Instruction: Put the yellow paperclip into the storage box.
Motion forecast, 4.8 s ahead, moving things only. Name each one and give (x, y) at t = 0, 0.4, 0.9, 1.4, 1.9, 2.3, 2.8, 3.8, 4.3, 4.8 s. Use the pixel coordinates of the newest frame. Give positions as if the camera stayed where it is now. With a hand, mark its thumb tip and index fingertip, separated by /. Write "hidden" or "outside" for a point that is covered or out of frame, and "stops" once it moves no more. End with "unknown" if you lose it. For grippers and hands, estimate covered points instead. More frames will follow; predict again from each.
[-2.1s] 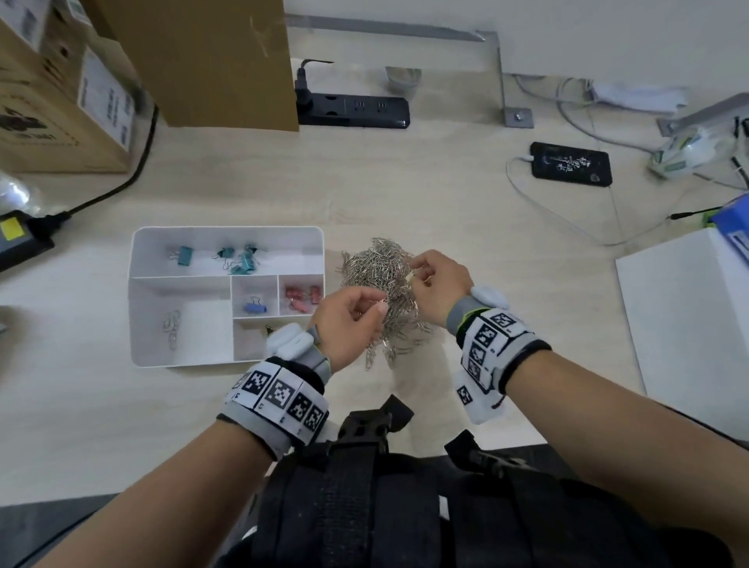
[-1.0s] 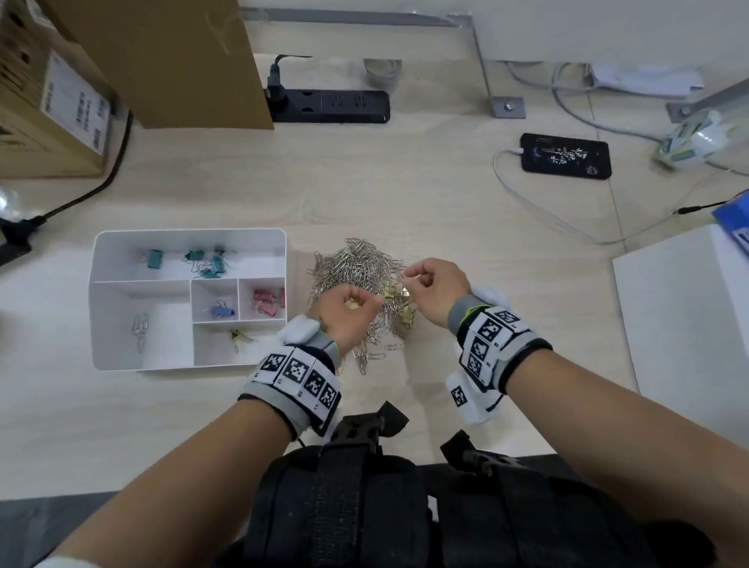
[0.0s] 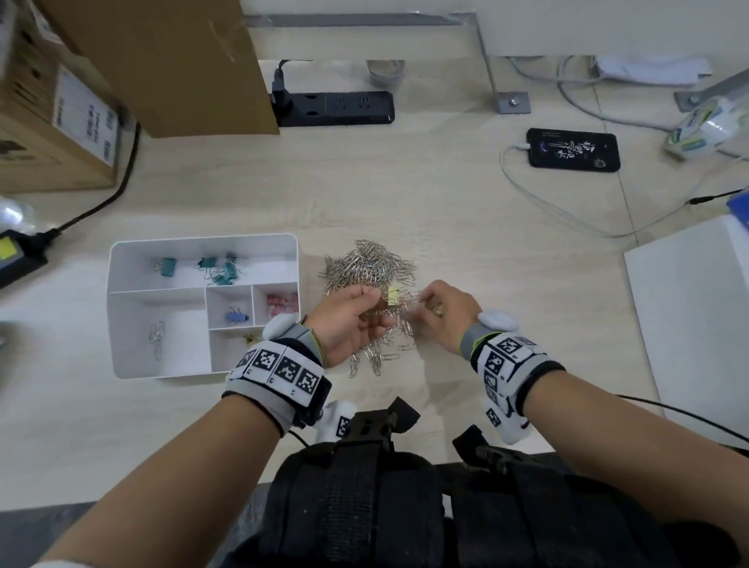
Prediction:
yellow binder clip: (348, 293) (324, 305) (315, 316) (315, 321) hidden hidden hidden (122, 372) (118, 368) (106, 367)
yellow binder clip: (393, 294) (363, 306) (352, 329) hidden hidden hidden hidden (101, 359) (89, 359) (87, 340)
yellow binder clip: (428, 298) (410, 307) (364, 321) (322, 330) (356, 337) hidden hidden hidden hidden hidden
left hand: (380, 294)/(383, 300) (349, 298)/(349, 305) (342, 319)/(341, 317) (348, 306)/(345, 329) (359, 318)/(361, 328) (266, 341)/(278, 354) (184, 347)/(194, 347) (128, 324)/(166, 312) (123, 322)/(168, 317) (112, 323)/(148, 315)
right hand: (408, 307)/(421, 303) (412, 285)/(413, 295) (385, 292)/(369, 307) (362, 284)/(363, 302) (388, 298)/(379, 312) (283, 319)/(287, 328) (218, 339)/(224, 337) (147, 344)/(119, 334) (154, 325)/(146, 330) (158, 315)/(155, 316)

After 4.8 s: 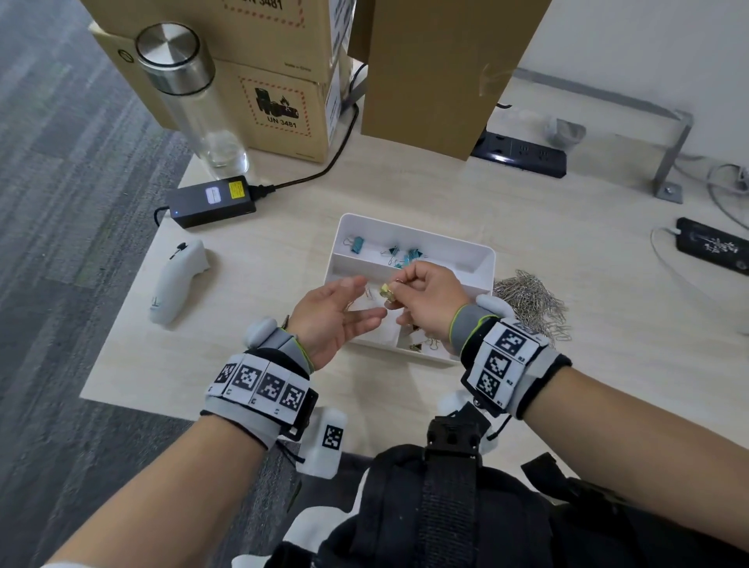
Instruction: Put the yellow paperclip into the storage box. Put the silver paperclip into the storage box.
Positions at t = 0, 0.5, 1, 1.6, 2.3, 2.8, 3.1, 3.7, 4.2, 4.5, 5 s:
white compartment storage box: (408, 285) (408, 285) (408, 285) (408, 285) (408, 285) (412, 289) (418, 282) (365, 296) (381, 269) (409, 271) (415, 279)
yellow binder clip: (352, 316) (345, 311) (394, 318) (456, 327) stops
yellow binder clip: (385, 289) (401, 306) (435, 324) (471, 343) (484, 327) stops
yellow binder clip: hidden hidden hidden (499, 344) (537, 242) stops
pile of silver paperclips: (530, 305) (530, 305) (530, 305) (530, 305) (530, 305) (530, 305) (530, 305) (530, 305) (540, 334) stops
left hand: (353, 281)/(368, 282) (322, 256)/(369, 274) (386, 267)/(416, 280) (395, 278)/(419, 286) (413, 293)/(419, 295) (348, 260)/(344, 241) (352, 259)/(324, 233) (301, 318)/(287, 273) (338, 320)/(306, 285) (374, 317)/(336, 294) (357, 274)/(347, 282)
right hand: (392, 285)/(393, 285) (416, 307)/(391, 296) (403, 303)/(419, 302) (456, 343)/(456, 324) (478, 332)/(479, 326) (475, 336)/(481, 320) (498, 308)/(487, 297) (513, 280)/(511, 264) (477, 310)/(471, 297) (506, 314)/(505, 297) (511, 325)/(512, 293)

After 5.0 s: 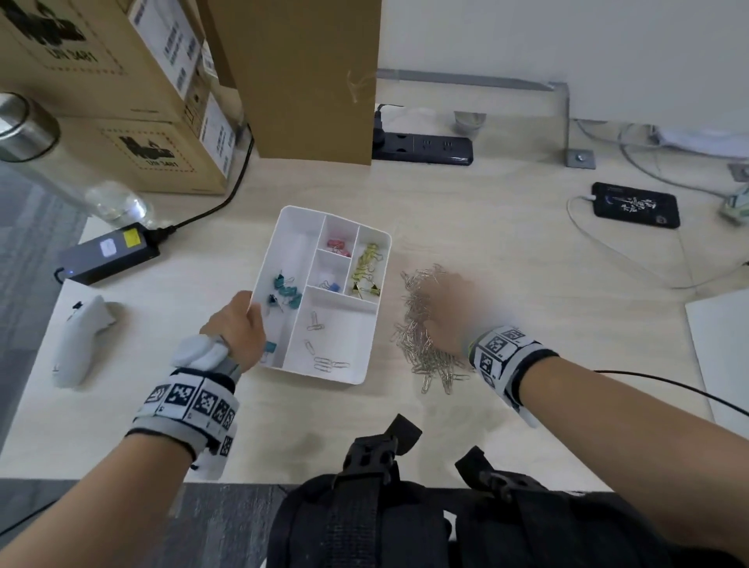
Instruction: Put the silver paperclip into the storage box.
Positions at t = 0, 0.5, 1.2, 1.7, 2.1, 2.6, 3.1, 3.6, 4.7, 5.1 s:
pile of silver paperclips: (431, 329) (438, 332) (422, 346) stops
bunch of silver paperclips: hidden hidden (452, 291) (385, 295) (337, 338) (337, 338) (337, 338) (337, 338) hidden hidden
bunch of silver paperclips: hidden hidden hidden hidden hidden hidden (442, 324) (461, 311) (334, 336) hidden
left hand: (253, 302)/(248, 311) (251, 322)/(251, 319) (258, 313)/(255, 315) stops
right hand: (427, 323)/(426, 290) (444, 313)/(436, 299) (449, 299)/(443, 290) (378, 305)/(369, 297) (336, 328)/(330, 322) (435, 322)/(451, 287) (443, 337)/(444, 308) (458, 320)/(450, 308) (344, 333)/(341, 322) (419, 314)/(429, 285)

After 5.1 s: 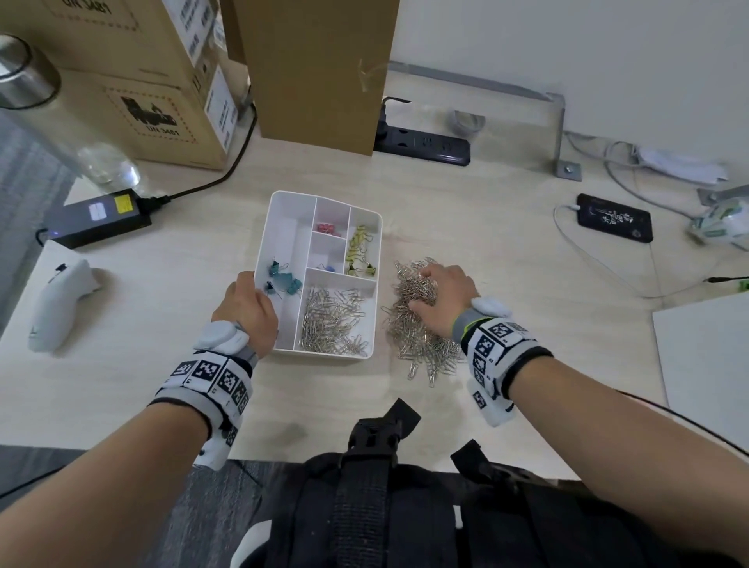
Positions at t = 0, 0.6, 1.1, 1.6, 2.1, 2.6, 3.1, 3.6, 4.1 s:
bunch of silver paperclips: hidden (402, 302) (424, 291) (392, 274) hidden hidden hidden hidden hidden
bunch of silver paperclips: hidden hidden hidden hidden hidden hidden (431, 309) (443, 294) (385, 286)
left hand: (255, 289)/(250, 289) (256, 288)/(252, 290) (254, 290)/(250, 291) (256, 291)/(252, 289) (255, 290)/(250, 289) (260, 292)/(255, 293) (260, 295)/(257, 296) (244, 301)/(242, 301) (252, 298)/(250, 296)
right hand: (412, 302)/(422, 276) (426, 312)/(407, 287) (424, 299)/(419, 296) (383, 283)/(381, 282) (379, 278)/(378, 272) (430, 365)/(441, 296) (441, 318)/(429, 302) (441, 300)/(434, 295) (380, 291)/(369, 287)

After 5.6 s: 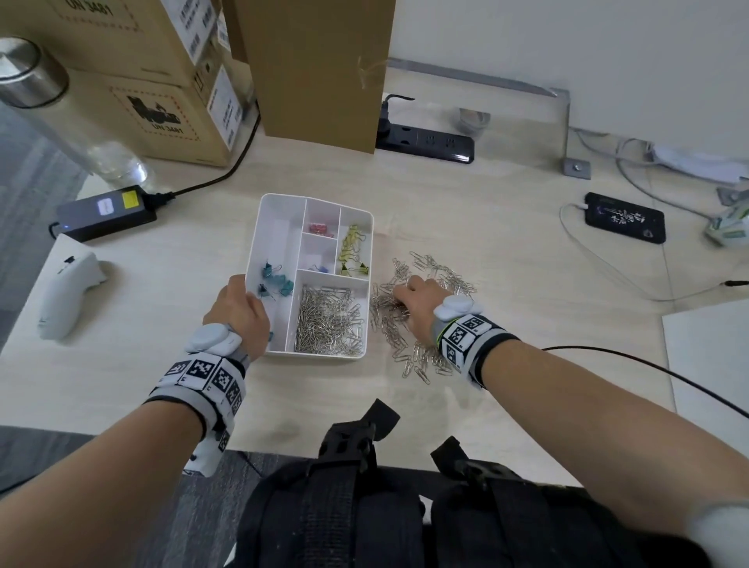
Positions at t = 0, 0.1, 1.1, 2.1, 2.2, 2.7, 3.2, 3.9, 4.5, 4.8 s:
white compartment storage box: (309, 276) (309, 277) (309, 276) (306, 276) (307, 277) (298, 274) (307, 276) (326, 271) stops
pile of silver paperclips: (415, 315) (415, 315) (415, 315) (418, 314) (419, 315) (432, 303) (424, 324) (426, 319) (422, 327) (422, 327)
bunch of silver paperclips: (399, 305) (401, 306) (330, 305) hidden hidden hidden hidden hidden hidden hidden
bunch of silver paperclips: hidden hidden hidden hidden hidden hidden hidden (420, 319) (450, 292) (450, 288)
left hand: (247, 293)/(242, 296) (247, 292)/(242, 296) (248, 293)/(244, 293) (245, 292)/(244, 296) (246, 292)/(244, 296) (236, 293)/(236, 296) (245, 292)/(245, 292) (267, 285)/(261, 285) stops
right hand: (415, 314)/(400, 296) (417, 311)/(407, 299) (330, 307)/(327, 292) (397, 311)/(394, 309) (412, 314)/(409, 313) (374, 314)/(366, 289) (426, 308)/(423, 294) (427, 332)/(422, 308) (442, 301)/(438, 293) (442, 296)/(439, 287)

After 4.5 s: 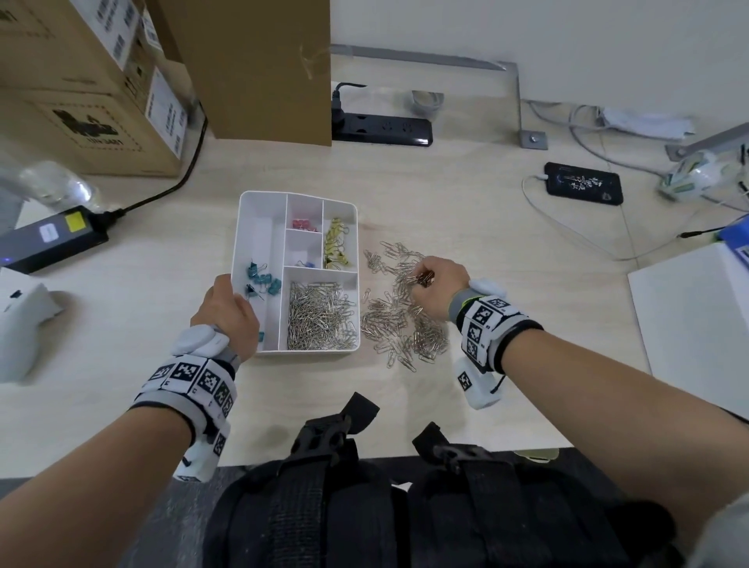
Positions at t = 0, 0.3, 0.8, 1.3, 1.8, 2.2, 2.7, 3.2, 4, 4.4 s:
white compartment storage box: (296, 273) (293, 275) (292, 276) (292, 274) (292, 275) (292, 275) (292, 277) (292, 277) (266, 287) (275, 285)
pile of silver paperclips: (404, 312) (404, 312) (404, 312) (404, 312) (401, 306) (395, 312) (392, 315) (391, 326) (392, 343) (400, 329)
bunch of silver paperclips: (424, 278) (423, 274) (355, 269) hidden hidden hidden hidden hidden hidden hidden
left hand: (235, 294)/(229, 295) (230, 297)/(225, 298) (230, 297)/(226, 297) (229, 297)/(224, 295) (229, 296)/(224, 296) (230, 297)/(225, 298) (232, 297)/(227, 297) (229, 293)/(227, 296) (202, 309)/(201, 313) (215, 308)/(212, 304)
right hand: (417, 287)/(412, 280) (415, 283)/(412, 274) (348, 277)/(339, 268) (385, 289)/(382, 281) (403, 349)/(427, 313) (401, 286)/(423, 261) (391, 279)/(400, 275) (367, 267)/(366, 260) (357, 315)/(352, 313) (426, 288)/(441, 278)

